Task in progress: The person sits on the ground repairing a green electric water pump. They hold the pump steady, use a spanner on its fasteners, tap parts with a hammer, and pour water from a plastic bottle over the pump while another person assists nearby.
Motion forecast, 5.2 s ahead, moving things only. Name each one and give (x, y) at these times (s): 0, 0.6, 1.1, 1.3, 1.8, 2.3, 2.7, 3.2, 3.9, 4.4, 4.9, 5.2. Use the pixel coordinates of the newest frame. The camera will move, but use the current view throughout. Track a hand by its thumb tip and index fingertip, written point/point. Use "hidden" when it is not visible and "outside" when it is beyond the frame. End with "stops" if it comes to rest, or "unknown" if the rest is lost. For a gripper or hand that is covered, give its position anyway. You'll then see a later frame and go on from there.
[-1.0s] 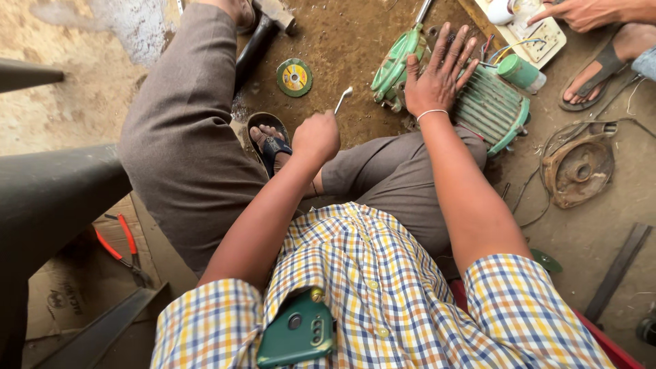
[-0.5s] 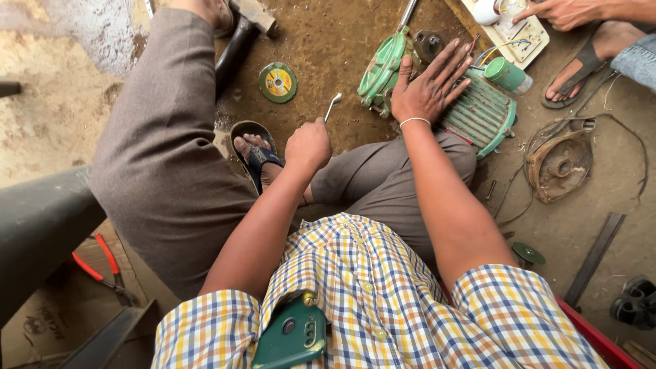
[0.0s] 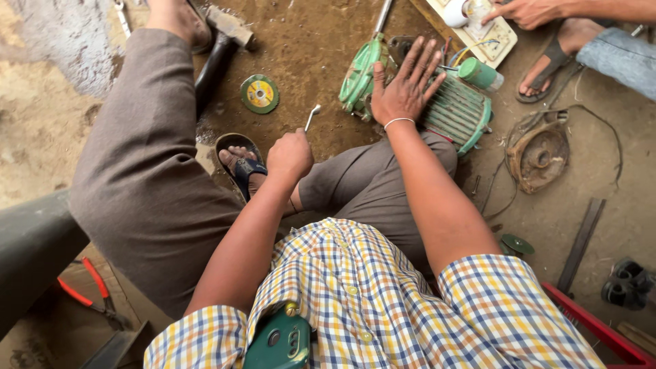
silver ring spanner: (310, 120) (309, 121) (309, 117) (315, 99) (333, 113) (335, 116) (334, 116) (333, 115) (329, 119) (326, 118) (321, 113) (316, 108)
left hand: (302, 141)/(301, 139) (301, 144)/(300, 141) (300, 142)/(301, 135) (305, 129)/(306, 120) (323, 135)/(322, 133) (325, 142)/(325, 137) (323, 141)/(324, 135) (325, 139)/(325, 135) (318, 148)/(321, 125) (313, 150)/(315, 130) (311, 150)/(309, 142) (305, 140)/(306, 128)
right hand: (378, 58)/(428, 34) (380, 56)/(433, 38) (375, 57)/(432, 36) (371, 59)/(423, 30) (384, 53)/(431, 28) (380, 54)/(425, 28) (378, 55)/(423, 32) (373, 56)/(419, 33) (370, 58)/(415, 35) (363, 62)/(408, 39) (358, 62)/(405, 35) (356, 54)/(400, 23)

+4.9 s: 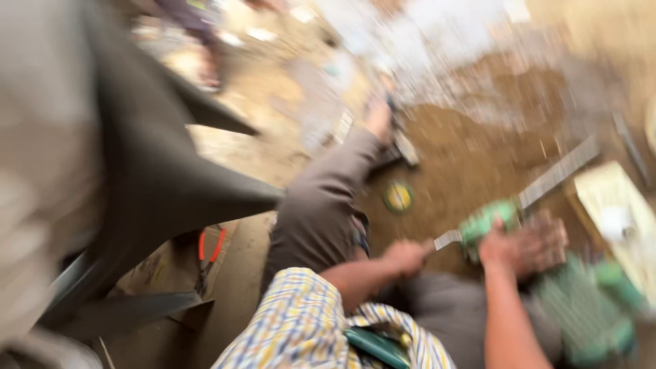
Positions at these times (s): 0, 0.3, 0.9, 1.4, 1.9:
silver ring spanner: (443, 241) (440, 234) (431, 235) (437, 235) (435, 240)
left hand: (417, 264)/(419, 257) (417, 253)/(423, 245) (417, 253)/(421, 237) (429, 248)/(437, 234) (414, 259)/(423, 243)
right hand: (497, 216)/(552, 218) (498, 210)/(552, 207) (495, 212)/(555, 214) (506, 211)/(567, 211) (501, 218)/(557, 221)

